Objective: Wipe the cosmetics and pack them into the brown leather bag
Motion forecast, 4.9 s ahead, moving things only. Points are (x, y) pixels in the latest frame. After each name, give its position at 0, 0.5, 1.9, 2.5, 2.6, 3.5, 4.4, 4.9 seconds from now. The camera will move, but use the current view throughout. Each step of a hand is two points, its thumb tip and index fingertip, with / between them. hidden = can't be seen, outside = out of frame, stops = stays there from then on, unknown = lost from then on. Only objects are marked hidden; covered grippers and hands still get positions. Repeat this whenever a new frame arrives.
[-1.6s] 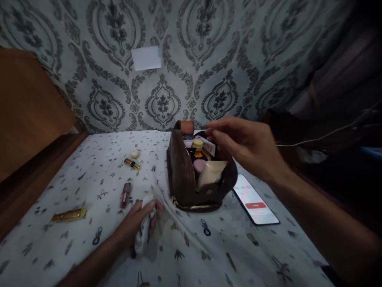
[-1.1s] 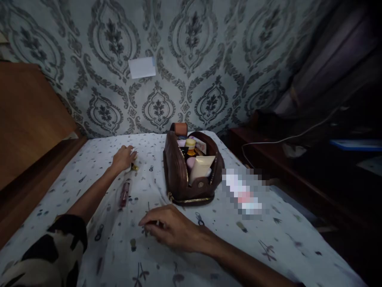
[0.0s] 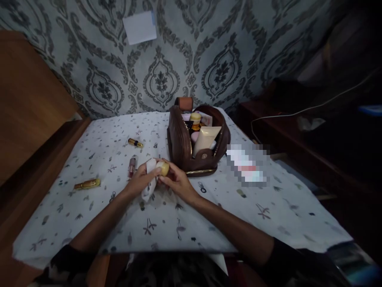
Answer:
white wipe: (149, 180) (142, 185) (152, 180) (151, 179) stops
small jar with yellow lid: (163, 168) (163, 174) (162, 174) (161, 178) (160, 177) (158, 180) stops
left hand: (164, 168)/(166, 164) (148, 162)/(156, 163) (156, 169)/(161, 173) (154, 167)/(155, 173) (153, 166)/(153, 173) (151, 166)/(156, 171) (153, 168)/(156, 175) (151, 167)/(155, 171)
right hand: (159, 177)/(157, 158) (155, 181)/(157, 168) (153, 185)/(158, 169) (154, 184)/(159, 172) (154, 184)/(159, 173) (153, 188)/(157, 177) (153, 186)/(157, 176) (153, 183)/(157, 176)

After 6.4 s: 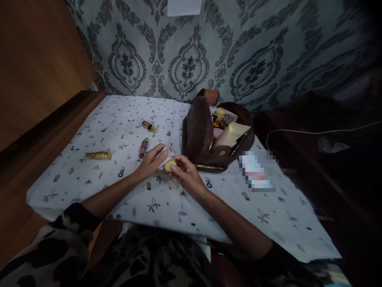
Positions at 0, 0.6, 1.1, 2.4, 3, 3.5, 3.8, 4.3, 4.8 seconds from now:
white wipe: (164, 157) (164, 156) (163, 158) (169, 165) (168, 162) (169, 163) (169, 164) (168, 163) (140, 145)
small jar with yellow lid: (169, 166) (169, 165) (169, 164) (236, 129) (225, 120) (222, 121) stops
left hand: (169, 150)/(171, 153) (170, 152)/(170, 153) (168, 151)/(170, 155) (176, 158)/(171, 169) (174, 158)/(169, 167) (175, 160)/(169, 168) (175, 159)/(169, 168) (175, 157)/(169, 166) (144, 134)/(143, 129)
right hand: (170, 165)/(172, 161) (170, 167)/(171, 161) (170, 166)/(171, 162) (228, 136)/(243, 122) (225, 119)/(226, 117) (221, 125)/(218, 115) (224, 123)/(219, 113) (252, 116)/(245, 110) (166, 185)/(157, 180)

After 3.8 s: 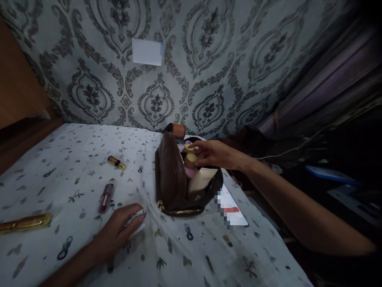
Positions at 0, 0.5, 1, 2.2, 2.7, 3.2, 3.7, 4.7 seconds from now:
white wipe: (137, 220) (135, 221) (95, 200) (115, 214) (121, 213) (127, 211) (135, 208) (129, 225)
black and gold cosmetic tube: (116, 163) (116, 163) (116, 163) (116, 163) (116, 163) (125, 179) (137, 200) (137, 211)
pink lip gloss tube: (107, 196) (107, 196) (107, 196) (128, 206) (119, 207) (119, 207) hidden hidden
left hand: (144, 214)/(137, 226) (144, 213)/(137, 225) (101, 186)/(102, 175) (119, 213)/(123, 201) (113, 183)/(117, 175) (120, 171)/(125, 173) (137, 202)/(145, 193) (137, 214)/(143, 198)
right hand: (192, 163)/(187, 152) (218, 174)/(210, 166) (132, 259)/(120, 253) (130, 221)/(130, 208) (132, 228)/(132, 215) (132, 233)/(131, 220) (138, 229)/(141, 200) (136, 235)/(135, 228)

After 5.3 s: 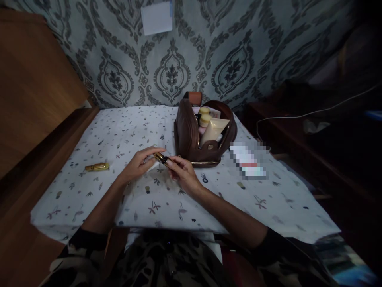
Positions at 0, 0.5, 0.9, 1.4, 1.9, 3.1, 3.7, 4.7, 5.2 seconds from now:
left hand: (158, 158)/(166, 151) (158, 156)/(160, 155) (155, 150)/(153, 160) (157, 153)/(152, 162) (158, 153)/(154, 160) (159, 156)/(158, 154) (158, 155)/(157, 157) (159, 156)/(155, 162) (159, 157)/(156, 162)

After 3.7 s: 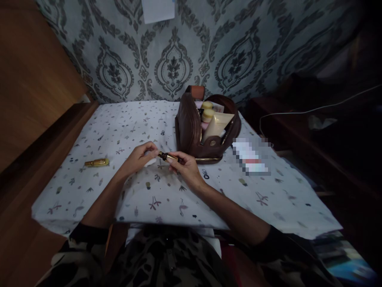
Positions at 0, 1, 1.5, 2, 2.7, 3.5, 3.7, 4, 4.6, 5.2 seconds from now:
white wipe: (151, 161) (152, 161) (152, 162) (153, 160) (153, 158) (159, 156) (158, 157) (159, 156) (160, 163) (165, 162)
black and gold cosmetic tube: (167, 156) (165, 157) (165, 159) (166, 159) (160, 162) (163, 163) (165, 162) (169, 160) (171, 159) (178, 157)
right hand: (166, 158)/(166, 156) (165, 158)/(164, 157) (166, 159)/(164, 162) (169, 155)/(166, 162) (160, 166)/(160, 165) (159, 169)/(162, 167) (159, 169)/(161, 160) (160, 168)/(165, 158) (168, 158)/(171, 153) (171, 155)/(173, 160)

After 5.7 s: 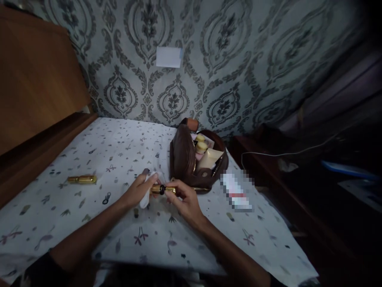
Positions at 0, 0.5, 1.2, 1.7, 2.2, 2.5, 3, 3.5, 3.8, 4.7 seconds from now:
white wipe: (146, 195) (149, 190) (151, 189) (152, 189) (151, 191) (153, 190) (123, 165) (138, 170) (145, 173) (151, 181)
black and gold cosmetic tube: (163, 190) (224, 142) (204, 140) (205, 140) (202, 140) (203, 139) (198, 142) stops
pink lip gloss tube: (145, 173) (145, 173) (145, 173) (145, 173) (145, 173) (145, 173) (145, 173) (146, 180) (147, 185) (153, 189)
left hand: (161, 173)/(158, 188) (163, 168)/(160, 183) (163, 172)/(158, 184) (166, 172)/(160, 185) (164, 173)/(159, 185) (166, 171)/(161, 185) (129, 148)/(131, 157) (145, 176)/(146, 169) (150, 172)/(147, 172) (154, 171)/(155, 174)
right hand: (165, 191)/(164, 188) (224, 145)/(222, 141) (201, 145)/(199, 144) (204, 145)/(200, 146) (203, 144)/(195, 140) (205, 141)/(199, 135) (196, 170)/(197, 176) (148, 188)/(150, 183) (143, 191)/(145, 184) (152, 191)/(151, 188)

